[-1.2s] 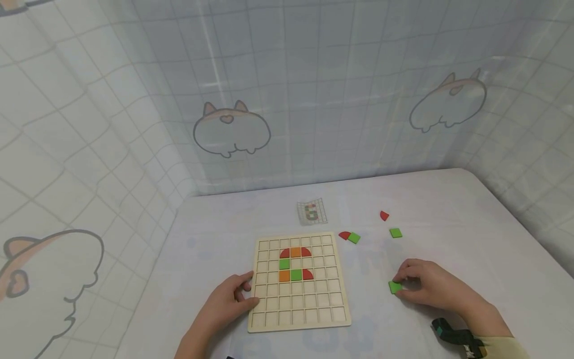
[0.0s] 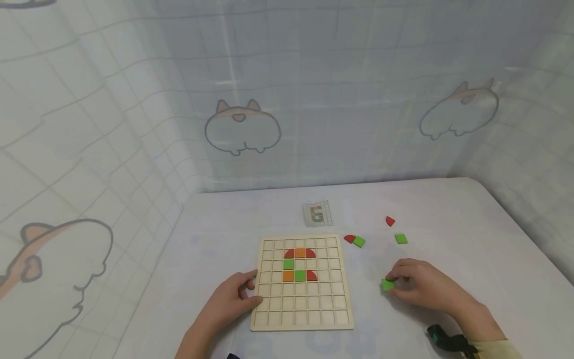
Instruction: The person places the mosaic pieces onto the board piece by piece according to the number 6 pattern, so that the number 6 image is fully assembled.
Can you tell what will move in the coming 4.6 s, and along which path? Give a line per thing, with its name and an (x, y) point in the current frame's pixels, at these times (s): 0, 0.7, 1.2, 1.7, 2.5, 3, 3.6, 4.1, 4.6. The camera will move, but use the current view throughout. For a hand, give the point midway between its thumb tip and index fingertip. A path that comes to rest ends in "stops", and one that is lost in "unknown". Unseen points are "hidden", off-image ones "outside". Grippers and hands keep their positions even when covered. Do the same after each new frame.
green square mosaic tile: (387, 285) (367, 277) (352, 276) (339, 279) (318, 286) (315, 287) stops
right hand: (384, 292) (363, 284) (345, 282) (332, 286) (309, 291) (307, 292) stops

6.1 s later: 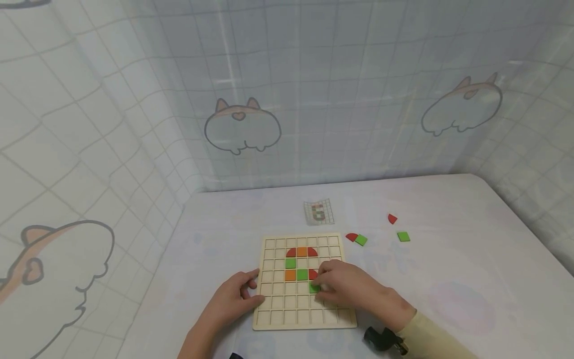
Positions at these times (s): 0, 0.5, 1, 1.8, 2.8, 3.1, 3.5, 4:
red quarter-circle mosaic tile: (352, 237) (352, 237) (352, 237) (352, 237) (355, 242) (358, 253) (357, 257) (356, 257)
right hand: (308, 295) (331, 274) (354, 253) (342, 243) (347, 251) (355, 258) (353, 262) (349, 265)

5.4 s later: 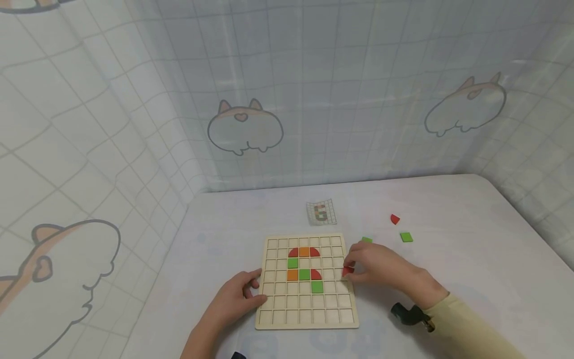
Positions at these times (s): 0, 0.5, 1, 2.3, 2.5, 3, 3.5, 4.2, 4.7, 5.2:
red quarter-circle mosaic tile: (348, 270) (335, 286) (322, 297) (316, 301) stops
right hand: (341, 279) (327, 293) (315, 303) (308, 308) (307, 308) (325, 274) (346, 255) (358, 245) (361, 249) (360, 250)

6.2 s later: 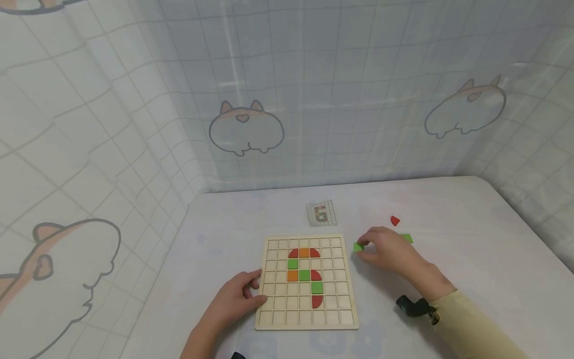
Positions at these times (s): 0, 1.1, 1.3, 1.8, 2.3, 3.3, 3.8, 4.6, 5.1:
green square mosaic tile: (358, 247) (333, 270) (328, 276) (317, 290) (307, 299) stops
right hand: (352, 254) (325, 277) (321, 282) (309, 295) (301, 306) (297, 314) (296, 302) (368, 233) (381, 224)

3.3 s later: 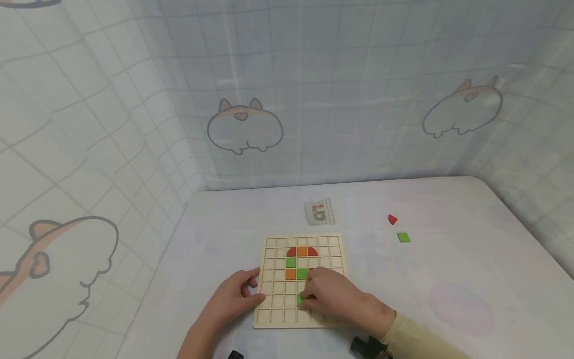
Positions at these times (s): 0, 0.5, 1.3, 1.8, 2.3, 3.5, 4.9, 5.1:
red quarter-circle mosaic tile: (392, 219) (392, 219) (392, 219) (392, 219) (392, 219) (391, 222) (347, 246) (338, 253)
right hand: (295, 312) (294, 300) (366, 232) (379, 223) (387, 224) (389, 228) (345, 252) (335, 260)

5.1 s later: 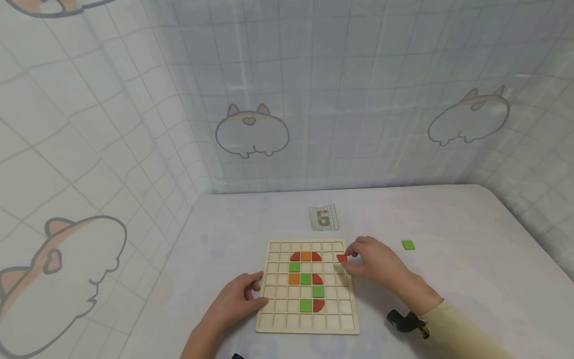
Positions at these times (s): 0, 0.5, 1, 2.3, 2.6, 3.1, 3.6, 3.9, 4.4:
red quarter-circle mosaic tile: (342, 258) (320, 276) (303, 292) (294, 304) stops
right hand: (339, 265) (317, 283) (299, 300) (290, 313) (289, 312) (296, 299) (315, 285) (331, 275) (355, 264)

